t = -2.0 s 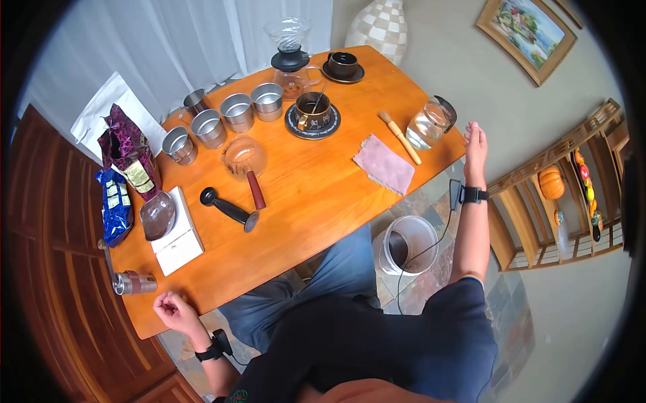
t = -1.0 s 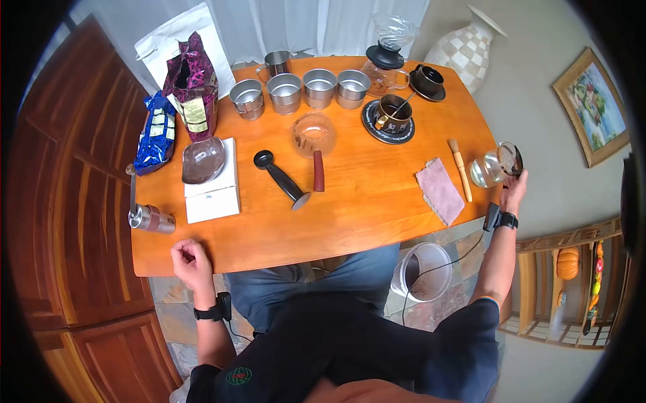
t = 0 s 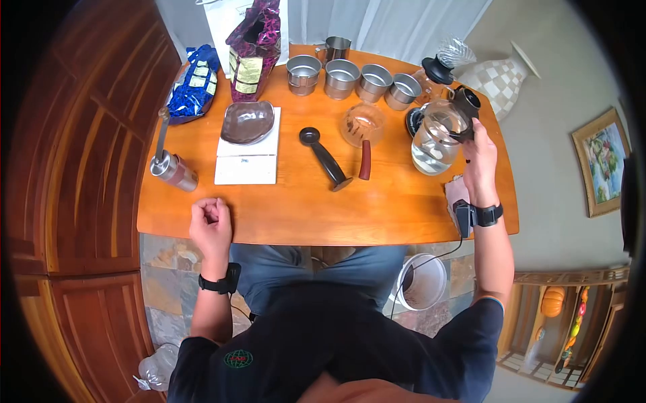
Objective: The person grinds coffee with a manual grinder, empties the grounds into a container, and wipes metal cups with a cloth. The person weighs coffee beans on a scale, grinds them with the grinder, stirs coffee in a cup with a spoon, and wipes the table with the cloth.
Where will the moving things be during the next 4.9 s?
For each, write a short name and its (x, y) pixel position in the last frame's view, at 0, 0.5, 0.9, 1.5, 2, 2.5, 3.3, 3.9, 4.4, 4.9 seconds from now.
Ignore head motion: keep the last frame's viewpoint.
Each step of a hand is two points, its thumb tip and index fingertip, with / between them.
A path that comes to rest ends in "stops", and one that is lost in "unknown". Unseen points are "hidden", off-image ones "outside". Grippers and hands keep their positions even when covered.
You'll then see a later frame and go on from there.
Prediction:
glass water pitcher with black handle: (440, 137) (419, 134) (412, 132) (411, 129) (410, 129) (409, 129) (410, 128) (491, 186) (515, 203) (509, 196)
right hand: (477, 120)/(467, 131) (445, 107)/(438, 123) (434, 102)/(432, 123) (425, 101)/(432, 124) (421, 101)/(429, 123) (420, 99)/(429, 123) (427, 98)/(427, 117) (525, 191)/(515, 187) (534, 212)/(527, 210) (529, 208)/(523, 206)

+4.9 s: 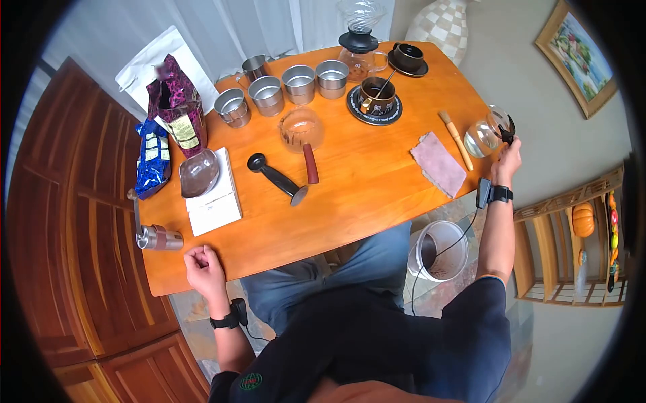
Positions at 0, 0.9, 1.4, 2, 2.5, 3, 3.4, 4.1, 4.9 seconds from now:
glass pot with wooden side handle: (302, 132) (302, 132) (309, 132) (347, 146) (345, 149) (336, 158) (341, 159) (333, 168) (337, 162)
right hand: (515, 136)/(509, 137) (323, 177)/(320, 178) (327, 159)/(316, 167) (368, 191)/(356, 192) (370, 194)/(358, 193) (369, 204)/(357, 201) (373, 202)/(361, 200) (369, 205)/(356, 206) (375, 202)/(362, 201)

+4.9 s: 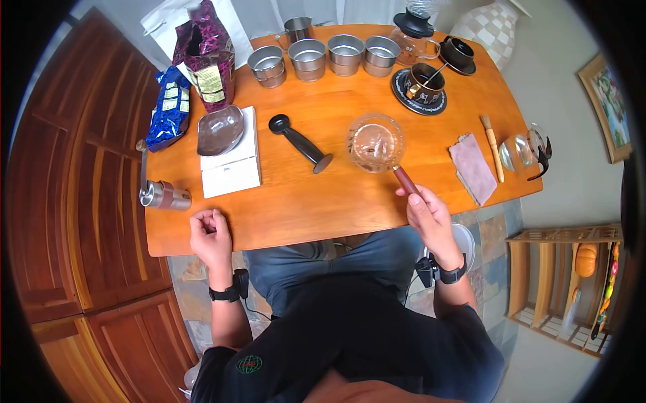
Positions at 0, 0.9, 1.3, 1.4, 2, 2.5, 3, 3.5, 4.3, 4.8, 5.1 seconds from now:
right hand: (413, 195)/(398, 192) (415, 198)/(403, 193) (419, 202)/(406, 196) (418, 203)/(404, 198) (419, 190)/(403, 188) (419, 184)/(403, 184) (420, 188)/(403, 188) (424, 186)/(408, 187) (419, 190)/(404, 190) stops

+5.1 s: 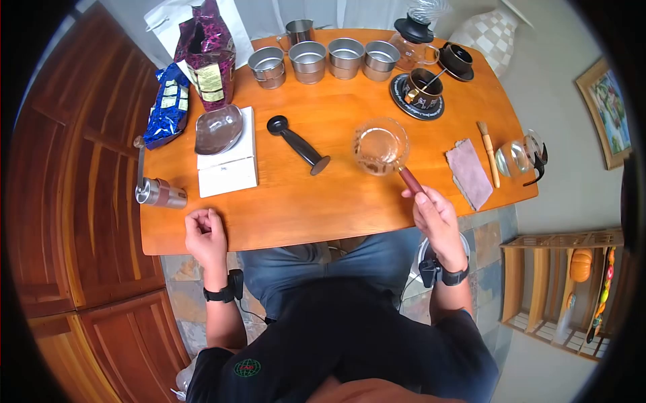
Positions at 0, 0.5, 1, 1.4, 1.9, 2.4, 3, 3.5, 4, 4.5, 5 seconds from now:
glass pot with wooden side handle: (382, 148) (375, 153) (373, 158) (372, 162) (379, 162) (385, 152) (380, 165) (379, 162) (380, 149) (379, 158) (466, 99)
right hand: (418, 196)/(403, 194) (416, 200)/(401, 199) (414, 201)/(400, 200) (415, 204)/(402, 201) (421, 204)/(407, 203) (421, 199)/(407, 198) (422, 206)/(410, 204) (420, 210)/(409, 199) (415, 198)/(401, 194) (421, 198)/(405, 199) (493, 139)/(478, 139)

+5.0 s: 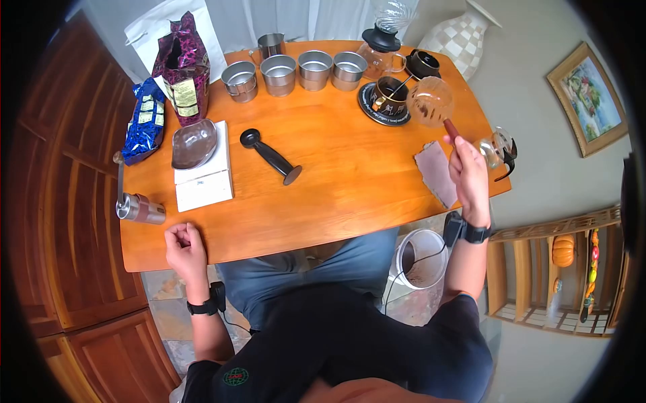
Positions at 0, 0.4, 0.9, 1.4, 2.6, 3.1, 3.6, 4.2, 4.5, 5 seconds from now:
glass pot with wooden side handle: (431, 103) (428, 78) (428, 73) (420, 73) (413, 72) (408, 69) (403, 68) (414, 67) (412, 71) (419, 72)
right hand: (459, 138)/(444, 139) (444, 106)/(438, 110) (441, 104)/(440, 106) (430, 108)/(435, 105) (425, 114)/(432, 107) (425, 114)/(431, 104) (424, 113)/(430, 102) (427, 113)/(434, 102) (427, 114)/(432, 105) (429, 116)/(434, 107)

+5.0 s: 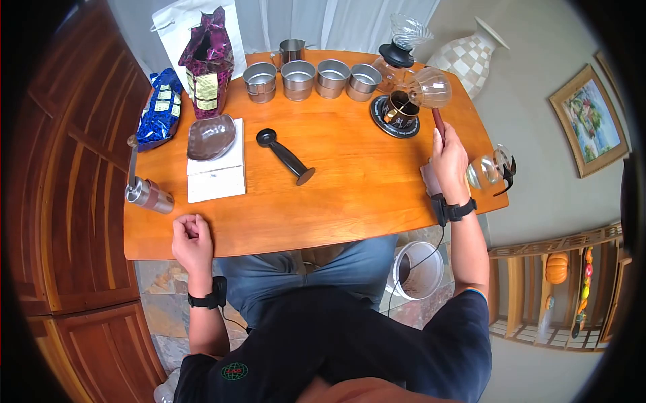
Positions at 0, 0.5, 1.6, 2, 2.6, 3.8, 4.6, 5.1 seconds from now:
glass pot with wooden side handle: (430, 89) (392, 105) (321, 122) stops
thin metal stirring spoon: (404, 106) (404, 106) (404, 106) (404, 106) (404, 106) (411, 98) (424, 99) (427, 103)
right hand: (437, 131)/(442, 123) (414, 138)/(399, 142) (339, 149)/(326, 157) (390, 152)/(380, 157) (434, 87)/(437, 91) (406, 87)/(408, 93) (425, 96)/(430, 100) (430, 98)/(431, 98)

